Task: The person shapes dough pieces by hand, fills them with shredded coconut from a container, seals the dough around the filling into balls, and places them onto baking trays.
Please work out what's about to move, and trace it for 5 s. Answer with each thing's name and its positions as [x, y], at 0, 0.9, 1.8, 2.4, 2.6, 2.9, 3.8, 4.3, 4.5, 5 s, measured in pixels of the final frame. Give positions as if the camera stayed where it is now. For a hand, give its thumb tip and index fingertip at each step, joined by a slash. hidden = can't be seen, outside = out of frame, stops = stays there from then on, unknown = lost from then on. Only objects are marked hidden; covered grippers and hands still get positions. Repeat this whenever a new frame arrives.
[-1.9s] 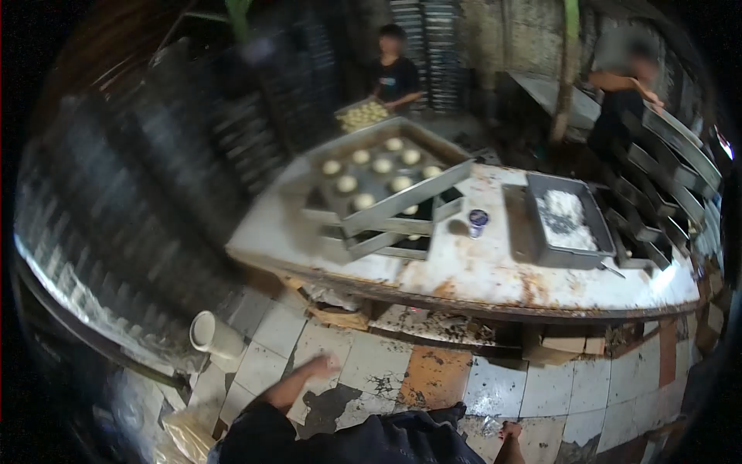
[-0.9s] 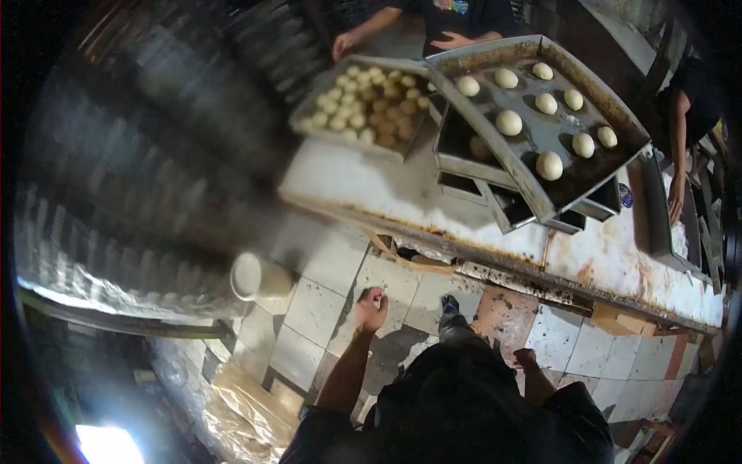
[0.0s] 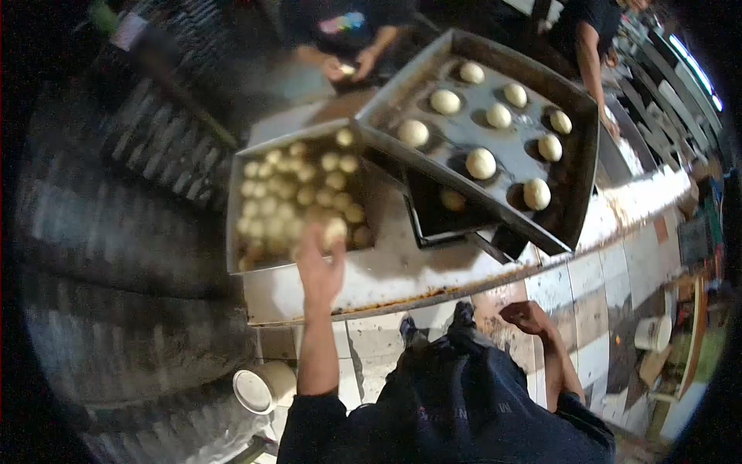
pale dough ball: [334, 232] [668, 277] [619, 167] [616, 158] [620, 153] [622, 146] [648, 169] [684, 256] [682, 286] [632, 410]
left hand: [344, 237]/[327, 223] [680, 282]/[677, 268] [622, 162]/[614, 158] [619, 153]/[610, 149] [624, 148]/[616, 143] [626, 140]/[620, 138] [658, 177]/[649, 158] [689, 257]/[684, 236] [690, 290]/[687, 275] [632, 427]/[632, 400]
right hand: [505, 312]/[504, 310] [678, 271]/[671, 266] [605, 148]/[604, 146] [603, 156]/[600, 155] [609, 151]/[607, 153] [632, 143]/[629, 136] [660, 170]/[656, 170] [692, 256]/[695, 252] [691, 281]/[688, 274] [642, 406]/[649, 395]

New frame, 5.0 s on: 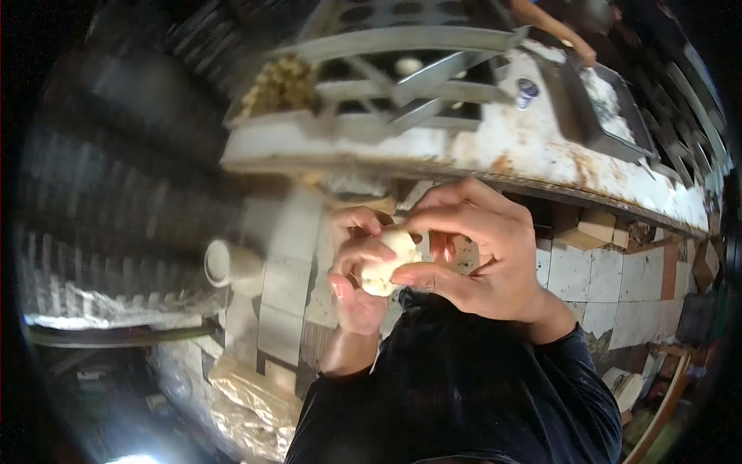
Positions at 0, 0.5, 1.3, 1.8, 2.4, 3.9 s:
pale dough ball: [388, 260] [296, 224] outside [408, 1] stops
pale dough ball: hidden hidden hidden hidden [275, 80] [602, 108]
left hand: [367, 289]/[387, 231] [344, 224]/[313, 154] [403, 37]/[393, 15] [311, 131]/[313, 125] [291, 79]/[280, 79] [598, 99]/[602, 106]
right hand: [412, 270]/[414, 234] [316, 209]/[311, 201] outside [360, 6]/outside [401, 96]/[405, 83] [601, 115]/[599, 112]

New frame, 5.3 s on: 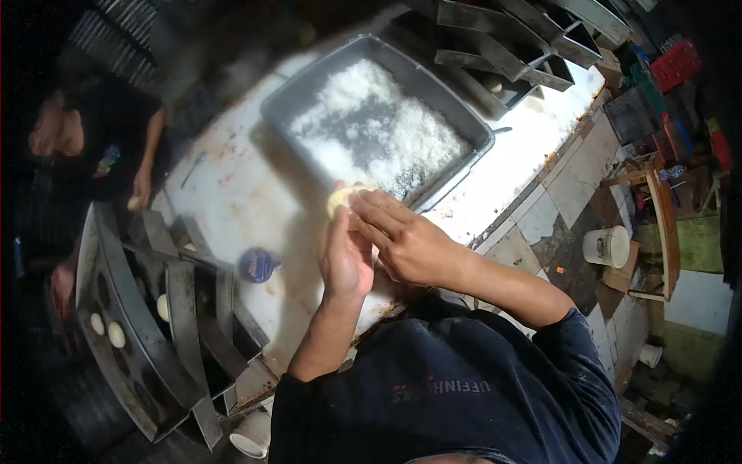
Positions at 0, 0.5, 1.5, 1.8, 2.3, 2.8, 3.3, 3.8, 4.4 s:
pale dough ball: [347, 200] [403, 298] outside outside outside outside [138, 409] [145, 389] [145, 389]
left hand: [338, 205]/[346, 181] [418, 317]/[396, 283] outside outside outside outside outside/[180, 461] [179, 416]/[176, 414] [166, 437]/[159, 434]
right hand: [383, 244]/[357, 209] [436, 314]/[427, 296] outside outside outside outside [141, 432]/[134, 420] [149, 463]/[129, 446] outside

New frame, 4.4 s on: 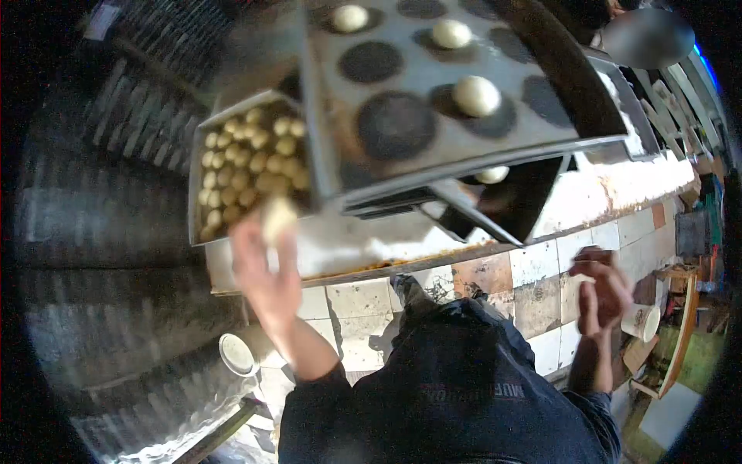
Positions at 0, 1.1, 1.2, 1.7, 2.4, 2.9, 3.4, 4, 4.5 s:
pale dough ball: [277, 218] [661, 186] [653, 175] [615, 140] [617, 125] [632, 120] [642, 148] [673, 279] [594, 397]
left hand: [293, 228]/[272, 219] [664, 183]/[665, 187] [652, 171]/[652, 174] [620, 132]/[608, 125] [622, 116]/[613, 112] [634, 115]/[628, 112] [651, 154]/[641, 135] [681, 297]/[678, 274] [588, 428]/[595, 377]
right hand: [583, 282]/[579, 259] [683, 182]/[673, 172] [674, 162]/[664, 154] [609, 131]/[604, 127] [627, 114]/[620, 111] [641, 138]/[639, 119] [656, 154]/[651, 151] [682, 282]/[683, 268] [605, 402]/[619, 396]

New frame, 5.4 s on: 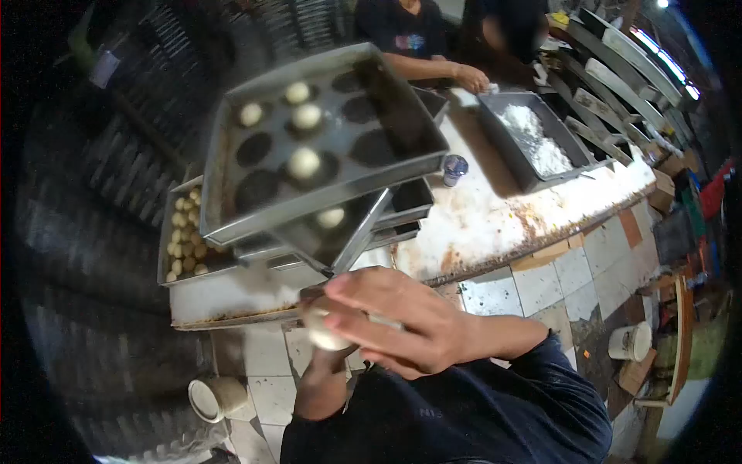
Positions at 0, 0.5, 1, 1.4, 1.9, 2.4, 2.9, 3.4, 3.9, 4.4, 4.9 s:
pale dough ball: [328, 326] [385, 191] [353, 105] stops
pale dough ball: hidden hidden hidden hidden [184, 249] [566, 302] [610, 235] [539, 173] [502, 166] [501, 160] [501, 157]
left hand: [319, 292]/[325, 290] [424, 210]/[406, 188] [306, 322]/[310, 286] [222, 247]/[217, 251] [191, 250]/[178, 242] [553, 328]/[544, 256] [620, 243]/[616, 221] [526, 163]/[537, 169] [502, 162]/[497, 161] [501, 158]/[499, 156] [501, 154]/[495, 150]
right hand: [359, 351]/[336, 313] [386, 181]/[369, 171] [348, 115]/[334, 92] [313, 137]/[321, 115] [412, 218]/[420, 203] [560, 310]/[578, 281] [620, 225]/[612, 224] [548, 141]/[543, 141] [510, 144]/[504, 141] [513, 141]/[506, 135] [518, 153]/[513, 147]

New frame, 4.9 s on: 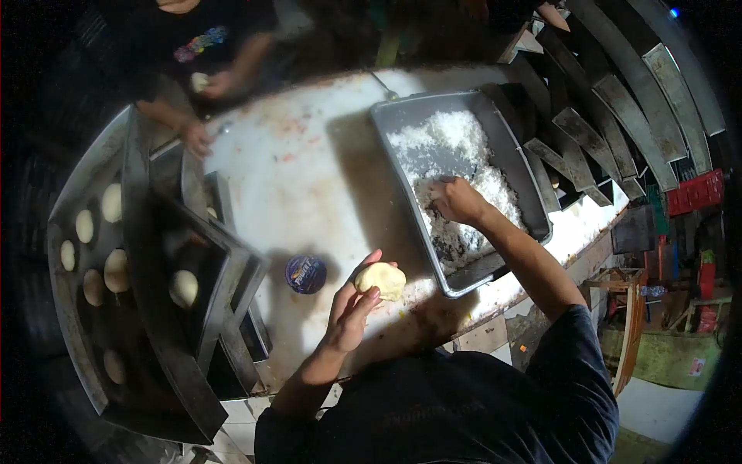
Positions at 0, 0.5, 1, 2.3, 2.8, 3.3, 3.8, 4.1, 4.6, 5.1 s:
pale dough ball: [380, 282] [392, 275] [429, 256] outside outside outside outside outside [90, 392] [90, 392]
left hand: [377, 285]/[378, 252] [387, 279]/[391, 244] [413, 251]/[429, 237] outside outside outside outside outside/[140, 449] [128, 394]/[122, 388] [116, 367]/[105, 361]
right hand: [438, 200]/[432, 189] [437, 204]/[434, 199] [469, 245]/[457, 232] outside outside outside unknown

